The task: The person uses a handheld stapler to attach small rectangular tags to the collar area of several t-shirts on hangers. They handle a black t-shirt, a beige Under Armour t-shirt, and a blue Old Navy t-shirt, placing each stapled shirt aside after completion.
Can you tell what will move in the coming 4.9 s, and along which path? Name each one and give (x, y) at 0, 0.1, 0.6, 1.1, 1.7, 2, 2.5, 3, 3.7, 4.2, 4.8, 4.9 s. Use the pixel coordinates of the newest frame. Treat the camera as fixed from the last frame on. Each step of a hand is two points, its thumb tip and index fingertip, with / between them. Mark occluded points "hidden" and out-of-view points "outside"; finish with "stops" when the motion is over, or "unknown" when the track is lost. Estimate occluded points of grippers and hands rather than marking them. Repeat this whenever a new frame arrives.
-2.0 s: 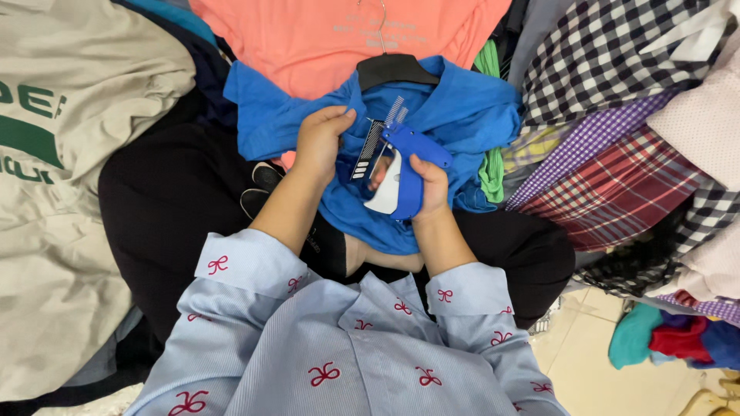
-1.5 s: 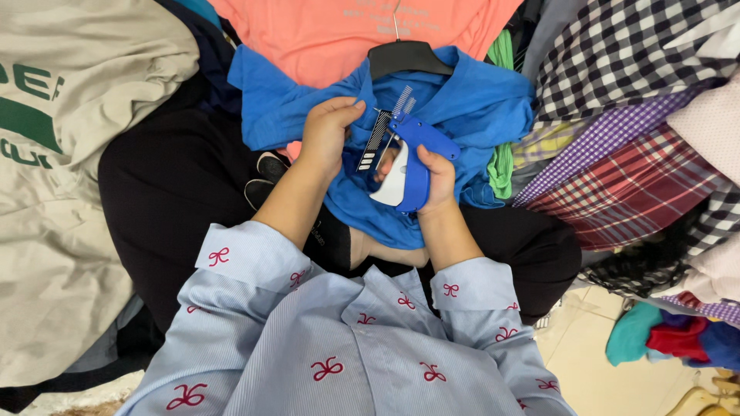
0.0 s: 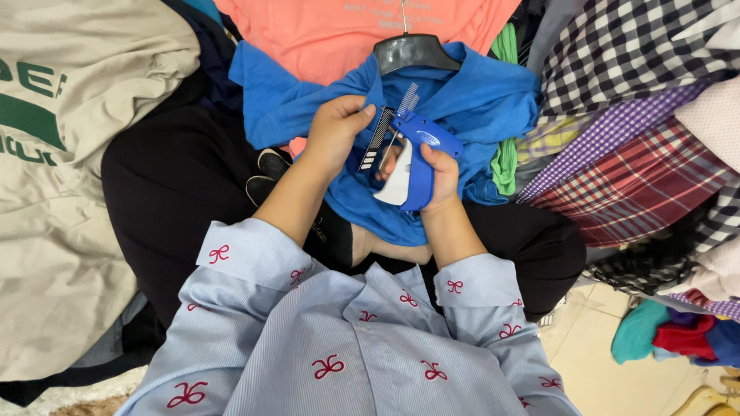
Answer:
blue and white tagging gun: (416, 158) (417, 159) (418, 161) (417, 161) (405, 154) (403, 154) (403, 157) (404, 154) (403, 150) (405, 151) (409, 156) (407, 156)
left hand: (379, 113)/(383, 111) (384, 118)/(385, 114) (387, 124)/(387, 124) (385, 134)/(384, 133) (378, 114)/(379, 112) (383, 119)/(380, 120) (386, 128)/(376, 132) (388, 127)/(386, 120) (397, 124)/(388, 108) (370, 127)/(376, 108) (374, 115)/(368, 121) (368, 114)/(365, 121)
right hand: (425, 155)/(384, 132) (427, 153)/(385, 132) (427, 156)/(384, 134) (425, 157)/(384, 145) (408, 154)/(388, 157) (408, 145)/(389, 153) (399, 150)/(395, 158) (415, 144)/(386, 155) (417, 141)/(391, 148) (412, 154)/(393, 152) (415, 161)/(401, 163) (411, 162)/(398, 165)

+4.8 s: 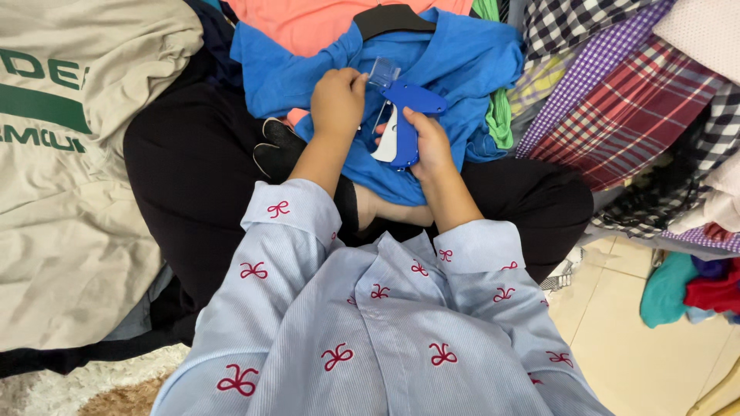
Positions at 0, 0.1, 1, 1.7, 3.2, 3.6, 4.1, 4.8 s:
blue and white tagging gun: (404, 120) (402, 121) (544, 228) hidden (575, 217) (585, 238) (579, 240) (579, 240)
blue Old Navy t-shirt on a hanger: (379, 92) (378, 93) (389, 108) (384, 91) (376, 47) (377, 53) (378, 48) (387, 90)
black and white striped tag: hidden hidden (368, 118) (354, 90) hidden hidden outside outside
left hand: (365, 81)/(361, 89) (360, 81)/(358, 89) (331, 80)/(317, 50) (283, 67)/(279, 43) (335, 157)/(326, 145) (335, 128)/(333, 122) (336, 144)/(359, 143) (340, 298)/(348, 277)
right hand: (407, 116)/(395, 121) (403, 116)/(392, 123) (542, 238)/(587, 234) (458, 32)/(435, 51) (538, 237)/(582, 239) (554, 259)/(596, 264) (410, 166)/(413, 141) (399, 178)/(435, 154)

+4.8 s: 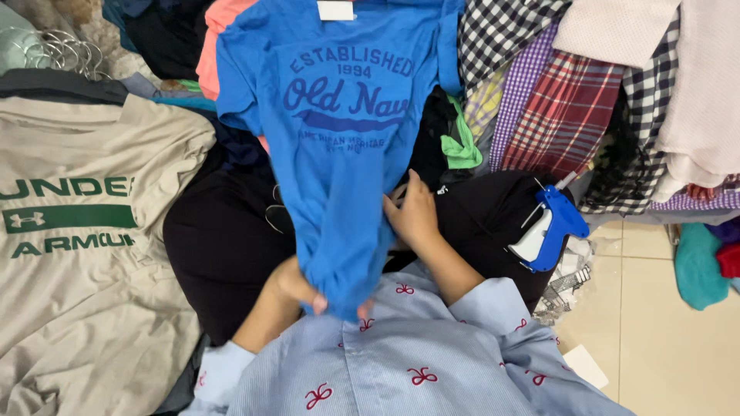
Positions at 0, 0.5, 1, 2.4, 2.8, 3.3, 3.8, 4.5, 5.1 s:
blue Old Navy t-shirt on a hanger: (341, 127) (340, 118) (336, 110) (102, 171) (71, 242) (100, 237) (84, 240) (97, 209) (97, 209)
coral t-shirt on a hanger: (213, 46) (213, 46) (213, 46) (213, 46) (213, 46) (213, 46) (213, 46) (303, 63) (316, 45)
left hand: (340, 297)/(345, 279) (322, 231)/(324, 213) (355, 232)/(357, 206) (11, 410)/(15, 390) outside (162, 275)/(112, 270) (158, 266)/(108, 266) (270, 138)/(262, 133) (289, 125)/(265, 115)
right hand: (385, 203)/(411, 177) (376, 231)/(376, 219) (379, 74)/(387, 74) outside/(194, 7) (164, 108)/(169, 107) (174, 157)/(158, 111) (181, 153)/(168, 112) (400, 140)/(421, 137) (394, 108)/(408, 106)

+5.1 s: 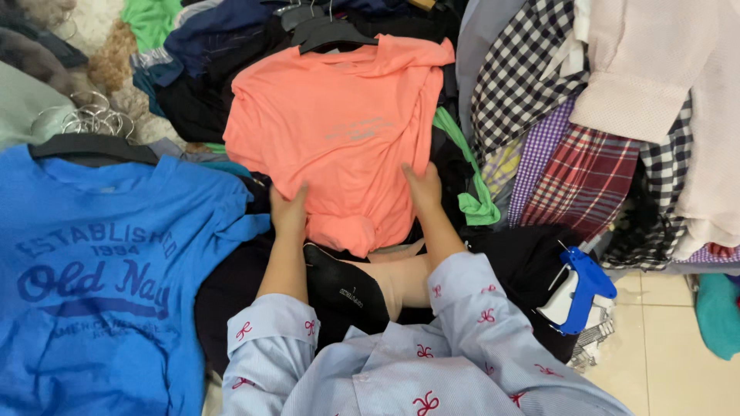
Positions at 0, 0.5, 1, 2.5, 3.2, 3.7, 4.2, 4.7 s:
coral t-shirt on a hanger: (345, 139) (348, 141) (365, 192) (348, 162) (352, 170) (358, 174) (367, 201) (380, 219)
left hand: (308, 190)/(284, 180) (309, 178)/(294, 169) (349, 276)/(331, 274) (343, 203)/(318, 192) (346, 214)/(330, 201) (337, 217)/(335, 211) (347, 218)/(345, 216) (359, 219)/(353, 221)
right hand: (408, 170)/(420, 166) (421, 179)/(434, 146) (427, 282)/(435, 284) (351, 31)/(345, 38) (333, 74)/(335, 67) (328, 92)/(335, 86) (360, 123)/(373, 137) (387, 135)/(400, 117)

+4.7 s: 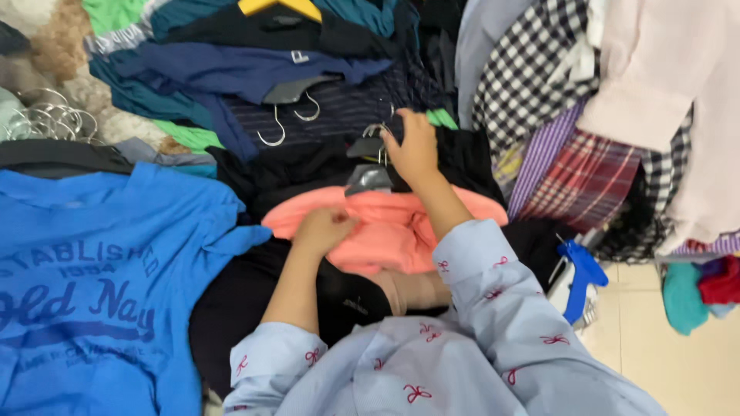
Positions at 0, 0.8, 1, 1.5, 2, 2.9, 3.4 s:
coral t-shirt on a hanger: (382, 229) (388, 217) (388, 214) (384, 210) (385, 205) (380, 209) (380, 210)
black and white striped tag: hidden hidden hidden hidden hidden (598, 287) (400, 235)
left hand: (359, 229)/(350, 229) (398, 249)/(398, 219) (387, 249)/(385, 221) (401, 234)/(399, 225) (401, 234)/(395, 223) (391, 223)/(391, 216) (401, 240)/(395, 226)
right hand: (385, 138)/(398, 119) (404, 279)/(409, 270) (425, 333)/(424, 312) (595, 335)/(593, 330) (548, 327)/(550, 322) (626, 293)/(631, 290) (415, 277)/(415, 275)

